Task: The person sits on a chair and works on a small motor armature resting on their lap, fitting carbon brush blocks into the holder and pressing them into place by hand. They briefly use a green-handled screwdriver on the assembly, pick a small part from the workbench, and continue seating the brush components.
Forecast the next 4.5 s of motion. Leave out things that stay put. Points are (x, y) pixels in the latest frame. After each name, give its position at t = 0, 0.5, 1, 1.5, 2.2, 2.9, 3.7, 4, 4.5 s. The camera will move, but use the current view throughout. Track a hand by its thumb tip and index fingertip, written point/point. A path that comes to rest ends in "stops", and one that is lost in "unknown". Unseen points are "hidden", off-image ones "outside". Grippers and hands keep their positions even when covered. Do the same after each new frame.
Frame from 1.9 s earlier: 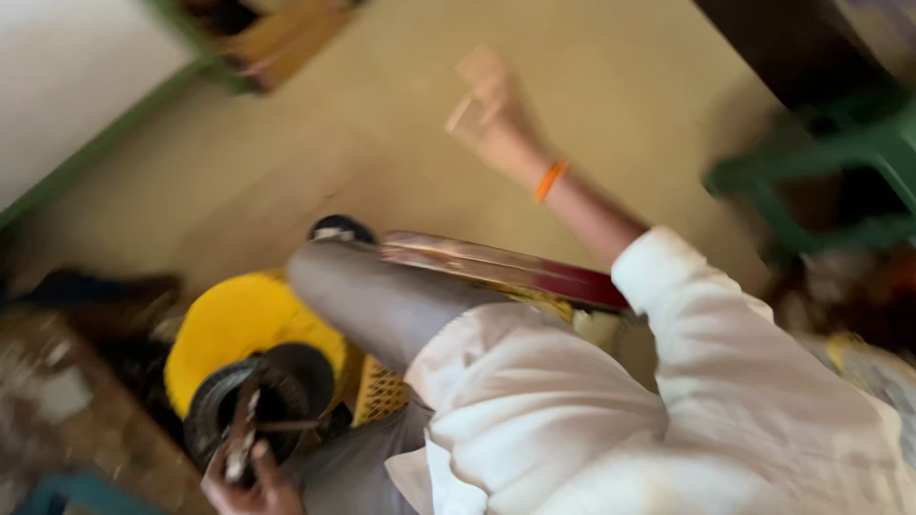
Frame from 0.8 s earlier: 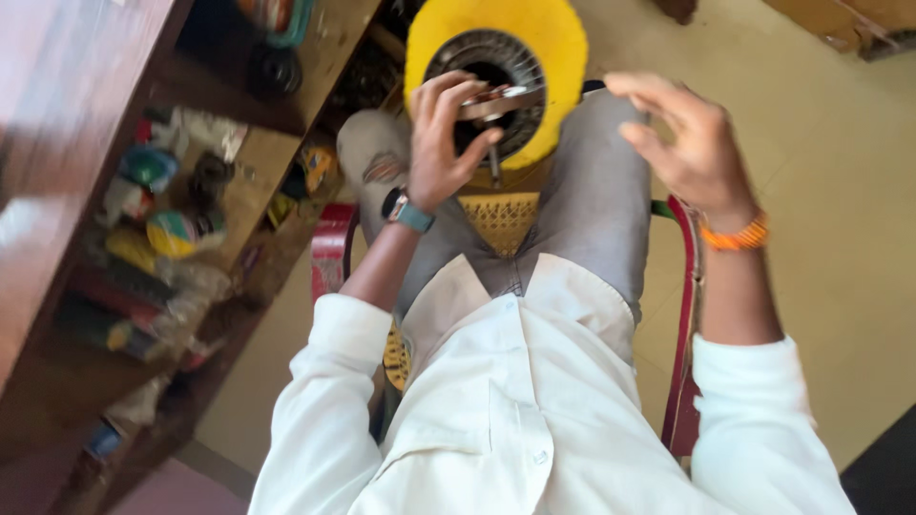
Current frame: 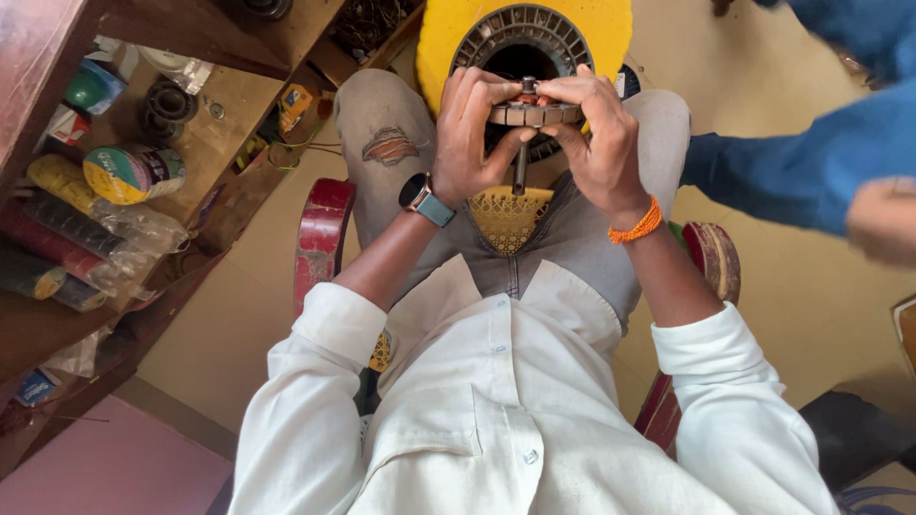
motor armature with shaft: (532, 113) (528, 128) (529, 139) (527, 135) (532, 137) (533, 138) (528, 120) (537, 113) hidden
left hand: (534, 129)/(513, 90) (526, 151)/(509, 115) (521, 171)/(510, 137) (518, 169)/(510, 129) (517, 173)/(525, 139) (533, 168)/(535, 129) (532, 146)/(543, 111) (527, 144)/(544, 66) (484, 2)/outside
right hand: (537, 125)/(547, 86) (537, 136)/(551, 112) (537, 155)/(555, 120) (535, 150)/(550, 125) (583, 157)/(552, 113) (564, 152)/(553, 113) (555, 140)/(551, 94) (618, 81)/(617, 53) outside

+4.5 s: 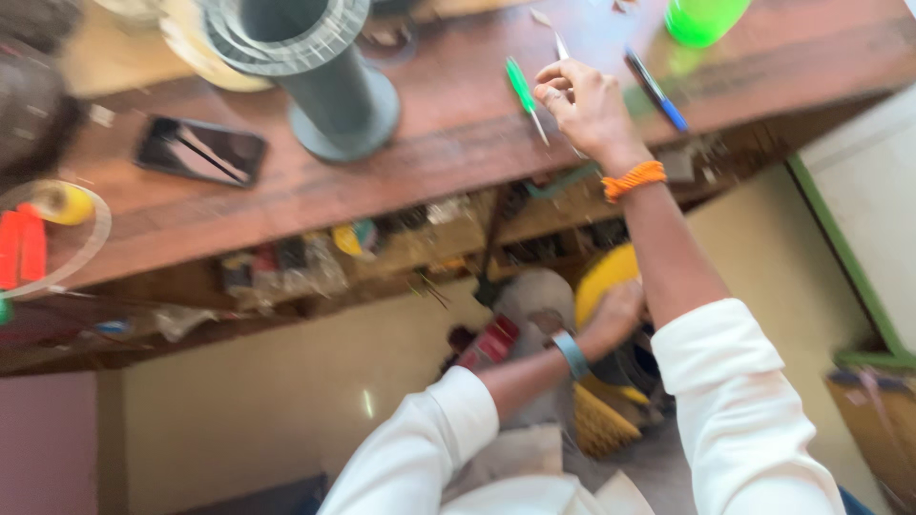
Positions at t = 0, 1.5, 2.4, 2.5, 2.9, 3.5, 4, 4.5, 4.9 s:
motor armature with shaft: hidden (673, 353) (679, 338) (679, 339) (672, 343) (676, 342) (658, 381) (664, 379) (669, 382)
green-handled screwdriver: (525, 97) (777, 383) (764, 376) (767, 375) (748, 353) (752, 367) (819, 463) (754, 433) (731, 426)
left hand: (674, 282)/(681, 282) (662, 367)/(688, 333) (673, 350)/(678, 328) (671, 350)/(678, 328) (677, 358)/(684, 330) (679, 359)/(686, 332) (657, 404)/(664, 373) stops
right hand: (538, 89)/(543, 79) (760, 372)/(786, 372) (742, 362)/(768, 371) (743, 360)/(771, 367) (717, 340)/(748, 346) (727, 352)/(737, 350) (802, 461)/(826, 455) (729, 424)/(762, 424) (704, 408)/(737, 409)

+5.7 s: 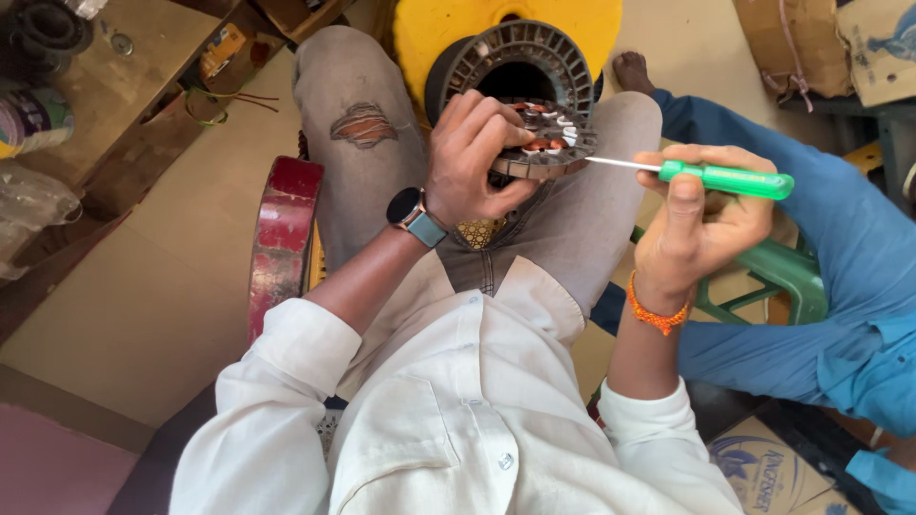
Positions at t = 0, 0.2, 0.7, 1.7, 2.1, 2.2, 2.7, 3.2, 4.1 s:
motor armature with shaft: (537, 139) (526, 141) (527, 141) (527, 138) (523, 129) (531, 120) (523, 72) (527, 67) (525, 61)
green-handled screwdriver: (697, 175) (678, 177) (655, 183) (647, 138) (654, 135) (693, 145) (666, 101) (637, 38) (627, 82)
left hand: (529, 170)/(517, 140) (521, 172)/(510, 140) (521, 172)/(510, 139) (517, 169)/(510, 135) (526, 155)/(516, 118) (523, 143)/(523, 102) (523, 94)/(526, 52) (540, 99)/(541, 42) (538, 79)/(538, 40)
right hand: (680, 166)/(703, 146) (675, 175)/(692, 158) (639, 180)/(666, 159) (633, 138)/(657, 107) (655, 137)/(659, 127) (687, 139)/(689, 129) (653, 102)/(661, 80) (606, 59)/(621, 19) (613, 90)/(613, 56)

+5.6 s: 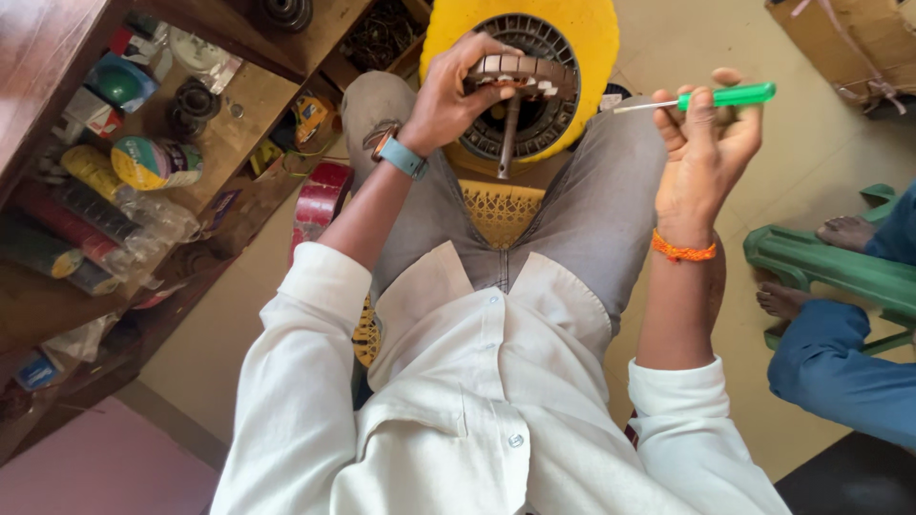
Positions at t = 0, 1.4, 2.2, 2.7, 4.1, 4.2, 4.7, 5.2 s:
green-handled screwdriver: (701, 99) outside outside outside hidden hidden hidden hidden
strip of tan tape: hidden hidden outside (521, 81) (507, 246) (509, 245) (532, 254) (568, 229)
left hand: (514, 92)/(512, 55) (466, 46)/(469, 42) (500, 47)/(508, 46) (491, 39)/(511, 69) (501, 253)/(498, 236) (505, 252)/(503, 229) (524, 257)/(532, 224) (524, 232)/(528, 213)
right hand: (703, 89)/(716, 73) outside outside (530, 104)/(531, 88) (520, 255)/(520, 232) (519, 254)/(520, 230) (542, 270)/(531, 238) (565, 235)/(565, 210)

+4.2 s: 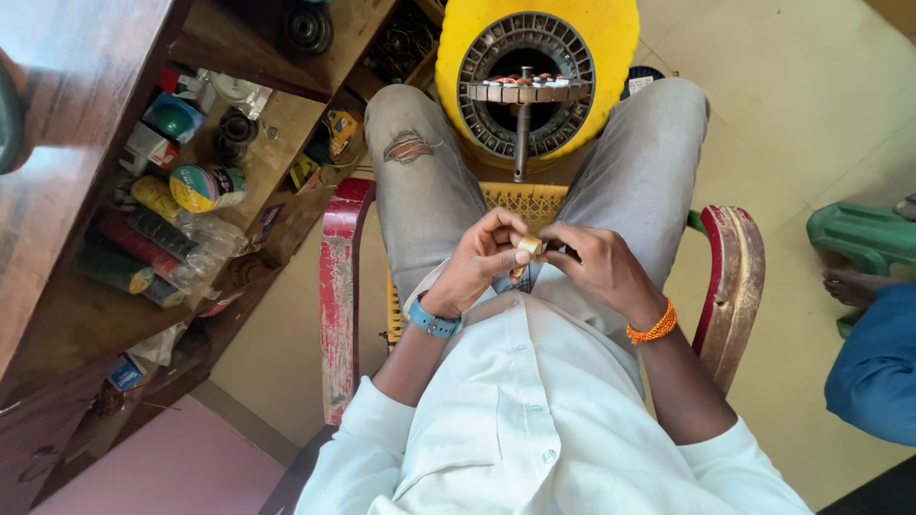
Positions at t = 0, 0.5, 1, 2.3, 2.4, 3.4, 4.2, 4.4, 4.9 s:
strip of tan tape: (531, 246) (554, 254) (591, 226) (613, 80) (613, 79) (592, 200) (596, 215) (593, 213) (565, 188)
left hand: (526, 253)/(523, 230) (546, 257)/(554, 223) (546, 232)/(549, 212) (546, 126)/(543, 50) (545, 124)/(540, 49) (573, 193)/(586, 177) (599, 212)/(602, 193) (582, 210)/(581, 202) (560, 187)/(564, 178)
right hand: (541, 255)/(541, 230) (564, 269)/(553, 237) (587, 233)/(588, 206) (641, 75)/(635, 61) (641, 75)/(635, 63) (614, 184)/(645, 144) (602, 197)/(635, 167) (599, 206)/(612, 183) (567, 226)/(572, 176)

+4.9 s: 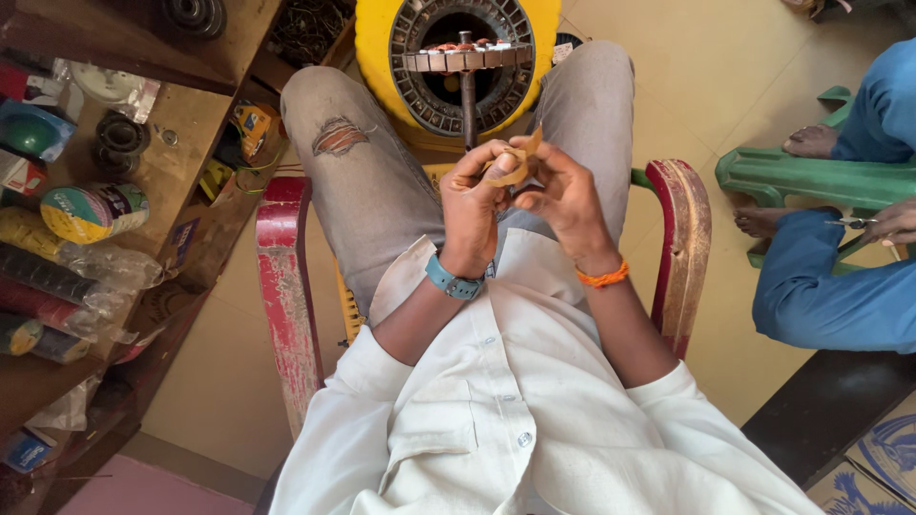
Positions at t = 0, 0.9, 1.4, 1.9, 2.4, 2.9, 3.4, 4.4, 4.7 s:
motor armature with shaft: (467, 59) (467, 59) (467, 59) (467, 59) (491, 60) (488, 60) (485, 65) (483, 60) (480, 60)
strip of tan tape: (515, 160) (547, 164) (542, 167) (543, 89) (538, 82) (535, 83) (540, 68) (531, 58) (520, 61)
left hand: (509, 160)/(512, 151) (522, 163)/(524, 155) (512, 162)/(507, 166) (495, 124)/(476, 79) (497, 101)/(498, 38) (507, 93)/(506, 36) (512, 78)/(504, 43) (500, 82)/(501, 31) (499, 88)/(500, 30)
right hand: (525, 199)/(520, 147) (548, 161)/(551, 149) (538, 173)/(534, 151) (541, 93)/(550, 93) (525, 77)/(541, 85) (520, 75)/(534, 80) (521, 62)/(533, 70) (532, 61)/(534, 42) (526, 64)/(532, 41)

